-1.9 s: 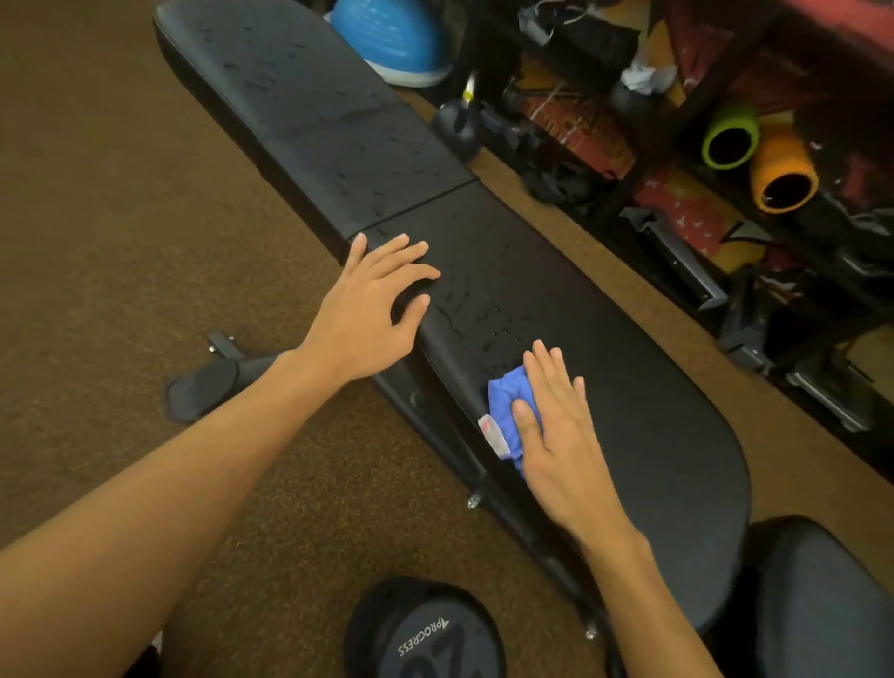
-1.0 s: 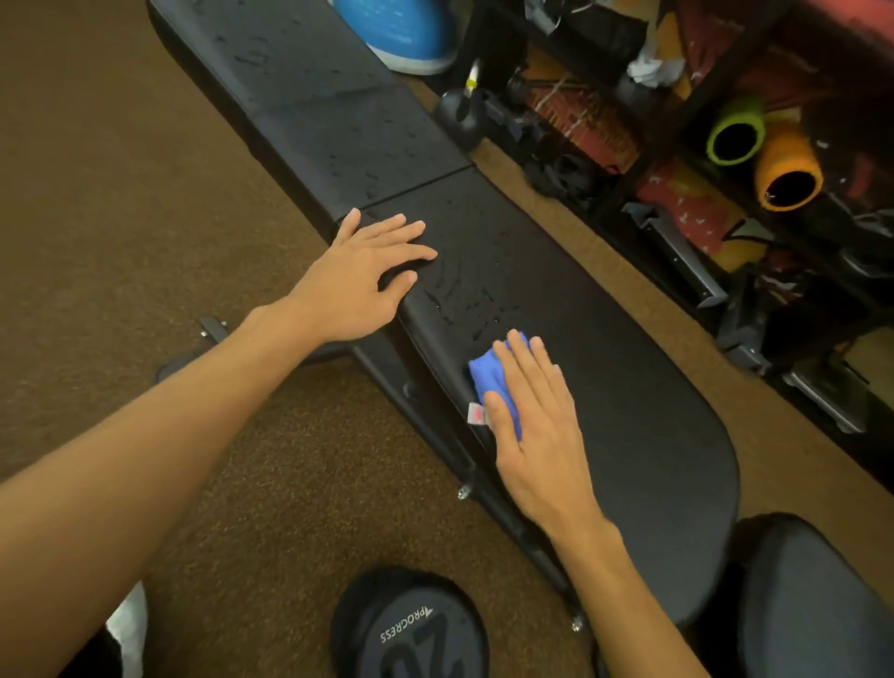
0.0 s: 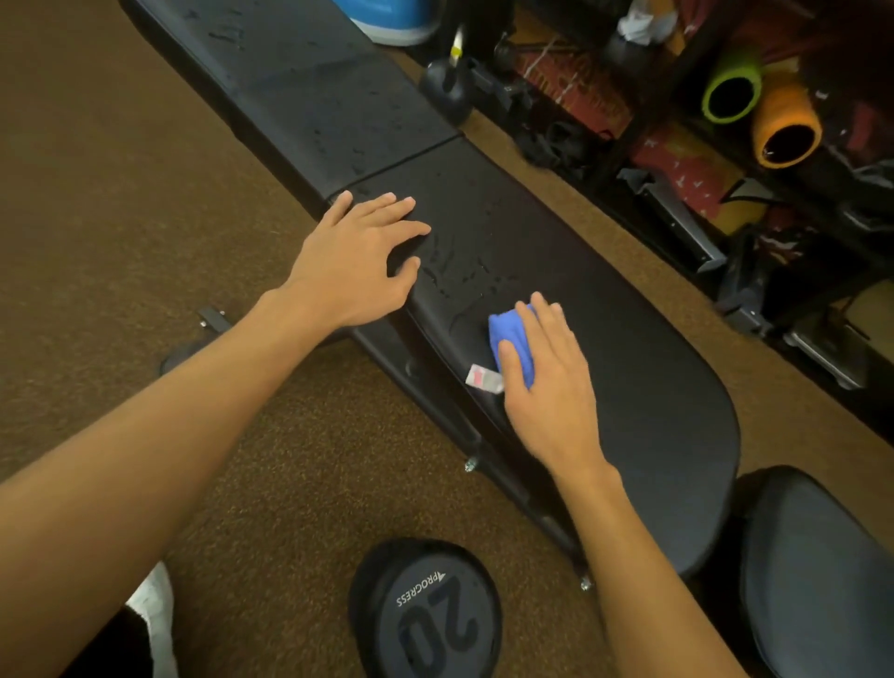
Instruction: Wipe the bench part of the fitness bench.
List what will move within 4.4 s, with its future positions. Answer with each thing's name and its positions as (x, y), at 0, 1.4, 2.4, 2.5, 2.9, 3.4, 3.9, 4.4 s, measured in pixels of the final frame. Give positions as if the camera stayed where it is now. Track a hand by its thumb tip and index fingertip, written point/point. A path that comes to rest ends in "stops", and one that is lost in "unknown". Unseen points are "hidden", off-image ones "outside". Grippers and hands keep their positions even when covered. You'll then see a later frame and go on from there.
blue cleaning cloth: (510, 340) (492, 300) (506, 279) (475, 274) (451, 288) (452, 310) (465, 274) (396, 275)
left hand: (416, 255)/(426, 218) (415, 254)/(422, 215) (404, 248)/(408, 205) (403, 247)/(408, 206) (393, 242)/(408, 207) (385, 238)/(403, 207) (379, 241)/(400, 209) (362, 232)/(392, 205)
right hand: (510, 341)/(528, 303) (492, 307)/(504, 262) (507, 283)/(522, 247) (472, 280)/(483, 240) (451, 295)/(462, 250) (453, 320)/(461, 271) (464, 279)/(483, 242) (398, 287)/(417, 237)

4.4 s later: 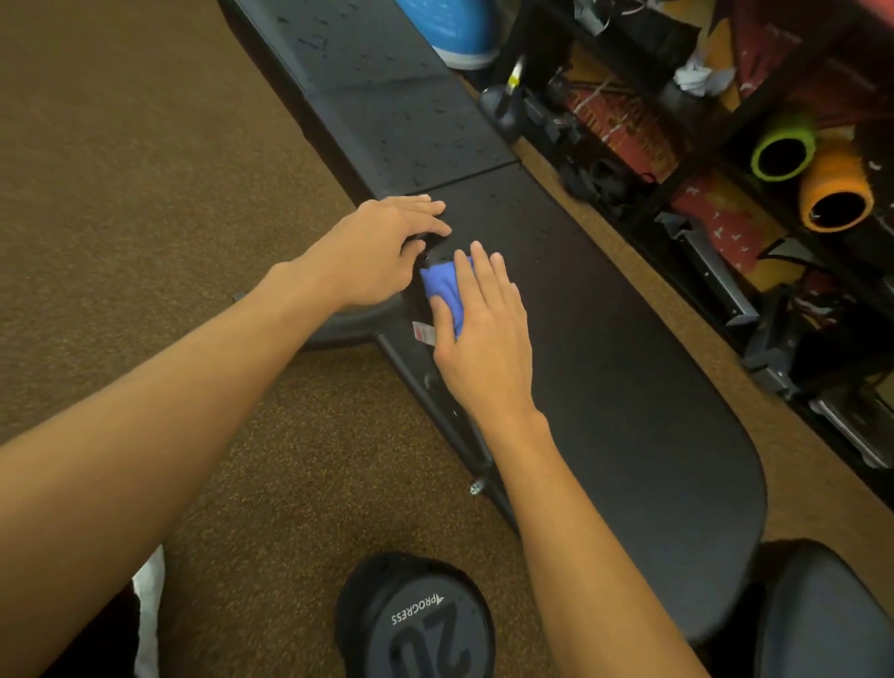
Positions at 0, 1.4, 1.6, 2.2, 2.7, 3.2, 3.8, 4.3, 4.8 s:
blue cleaning cloth: (441, 288) (521, 275) (486, 311) (527, 263) (550, 284) (567, 283) (577, 285) (558, 262) (537, 237)
left hand: (414, 241)/(446, 220) (433, 246)/(450, 210) (431, 242)/(450, 208) (430, 245)/(449, 208) (428, 248)/(448, 207) (443, 240)/(461, 207) (455, 226)/(475, 210) (456, 235)/(471, 207) (453, 241)/(462, 207)
right hand: (442, 300)/(467, 253) (524, 281)/(545, 251) (488, 321)/(492, 275) (529, 269)/(550, 241) (549, 290)/(571, 264) (562, 286)/(585, 264) (571, 289)/(589, 260) (560, 267)/(582, 239) (537, 241)/(557, 211)

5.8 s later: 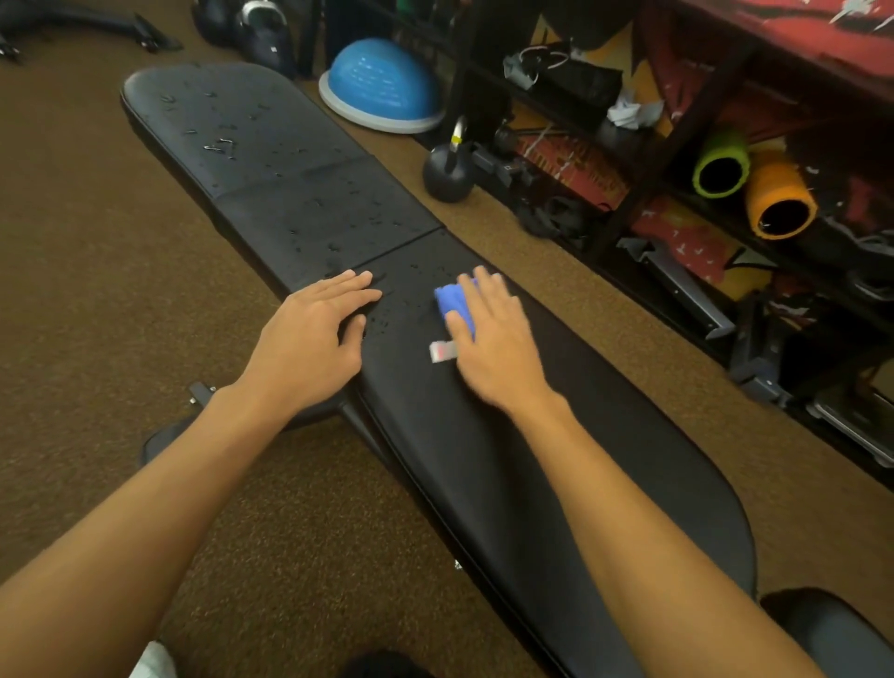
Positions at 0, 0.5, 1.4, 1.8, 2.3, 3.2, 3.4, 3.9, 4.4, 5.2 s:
blue cleaning cloth: (453, 305) (440, 307) (510, 274) (612, 352) (543, 303) (546, 307) (472, 247) (455, 234) (444, 257) (431, 289)
left hand: (359, 317)/(376, 284) (357, 316)/(376, 283) (356, 316)/(375, 284) (356, 316)/(374, 291) (360, 315)/(380, 288) (359, 312)/(384, 280) (358, 312)/(385, 280) (354, 313)/(384, 280) (356, 311)/(380, 273) (326, 294)/(325, 254)
right hand: (453, 310)/(467, 271) (440, 313)/(454, 273) (508, 281)/(510, 272) (608, 358)/(607, 373) (544, 293)/(532, 312) (528, 280)/(517, 301) (460, 228)/(460, 258) (444, 218)/(452, 252) (439, 263)/(448, 228) (431, 297)/(427, 256)

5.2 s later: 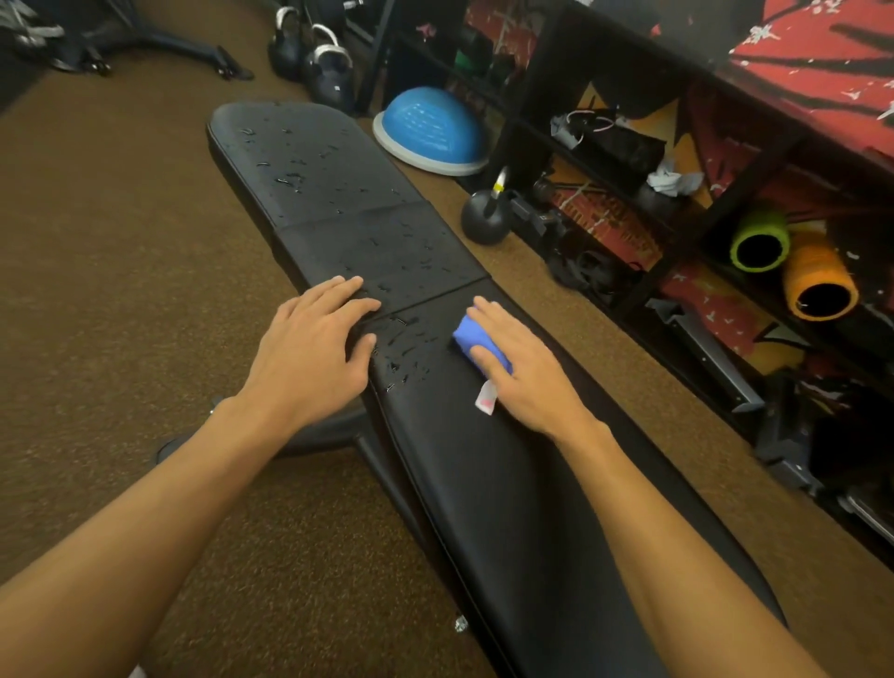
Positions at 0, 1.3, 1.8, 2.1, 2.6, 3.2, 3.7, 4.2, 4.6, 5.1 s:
blue cleaning cloth: (475, 340) (429, 357) (450, 335) (413, 332) (440, 341) (402, 333) (426, 341) (438, 310) (443, 303) (472, 288)
left hand: (373, 335)/(377, 294) (343, 345)/(359, 300) (347, 339)/(358, 294) (347, 341)/(361, 298) (344, 340)/(360, 298) (313, 343)/(340, 297) (311, 337)/(340, 296) (305, 336)/(340, 298) (301, 330)/(340, 298) (297, 338)/(340, 299)
right hand: (474, 348)/(474, 307) (429, 370)/(434, 322) (448, 344)/(454, 302) (413, 341)/(422, 295) (440, 347)/(450, 304) (400, 341)/(410, 298) (427, 352)/(434, 306) (435, 316)/(457, 284) (440, 307)/(461, 279) (471, 295)/(491, 273)

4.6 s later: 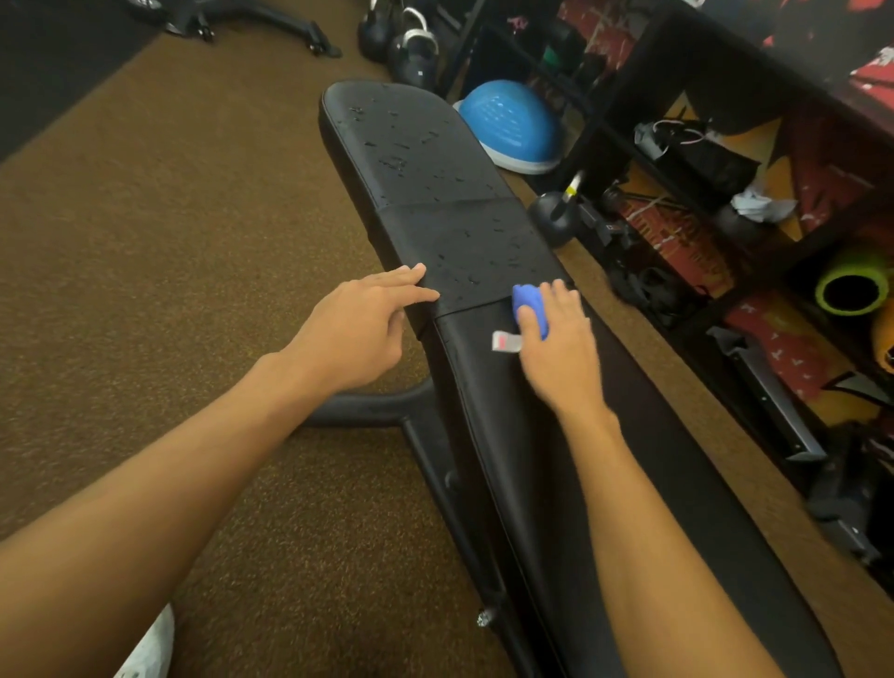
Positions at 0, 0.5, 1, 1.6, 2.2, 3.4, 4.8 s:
blue cleaning cloth: (528, 303) (556, 292) (465, 323) (440, 354) (502, 475) (421, 341) (426, 341)
left hand: (395, 311)/(435, 285) (390, 318)/(435, 286) (390, 313)/(428, 289) (383, 310)/(423, 286) (405, 325)/(438, 292) (324, 305)/(351, 274) (372, 271)/(398, 240)
right hand: (527, 307)/(549, 282) (556, 299)/(577, 279) (466, 332)/(490, 292) (438, 373)/(469, 318) (492, 497)/(532, 432) (421, 366)/(456, 301) (419, 356)/(459, 300)

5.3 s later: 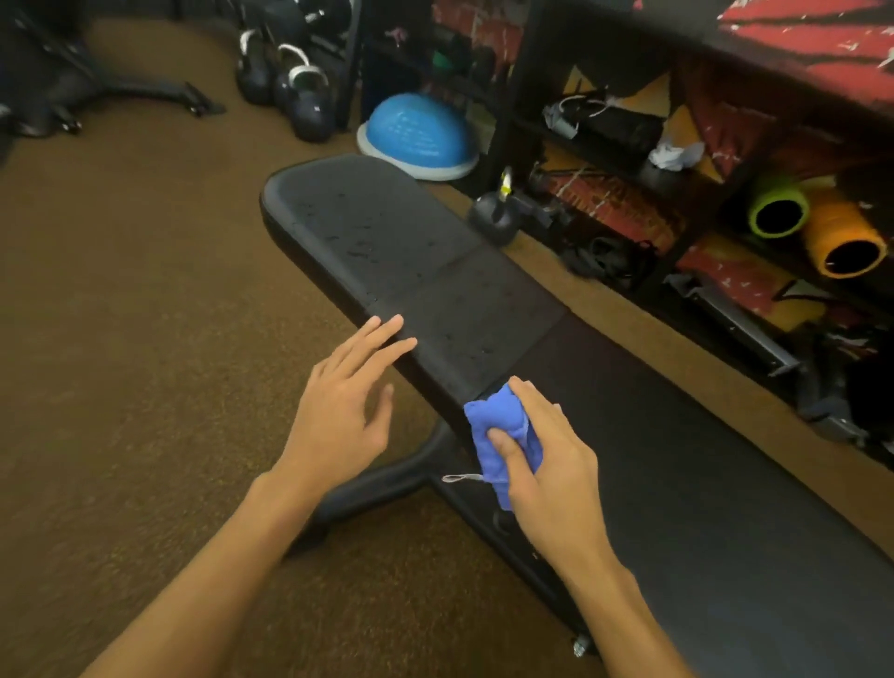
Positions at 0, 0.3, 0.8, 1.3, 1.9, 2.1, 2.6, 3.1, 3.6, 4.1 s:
blue cleaning cloth: (500, 429) (529, 386) (464, 367) (481, 380) (463, 359) (488, 370) (481, 343) (447, 366) (473, 363) (495, 330)
left hand: (385, 389)/(409, 338) (413, 372)/(425, 326) (386, 354)/(409, 323) (407, 326)/(417, 305) (411, 316)/(426, 300) (412, 314)/(427, 300) (411, 315)/(426, 297) (403, 316)/(418, 295) stops
right hand: (494, 433)/(514, 381) (526, 384)/(564, 339) (467, 383)/(474, 330) (486, 396)/(485, 343) (457, 365)/(469, 324) (482, 374)/(495, 333) (474, 342)/(492, 308) (445, 375)/(449, 327) (468, 368)/(473, 326) (491, 329)/(507, 298)

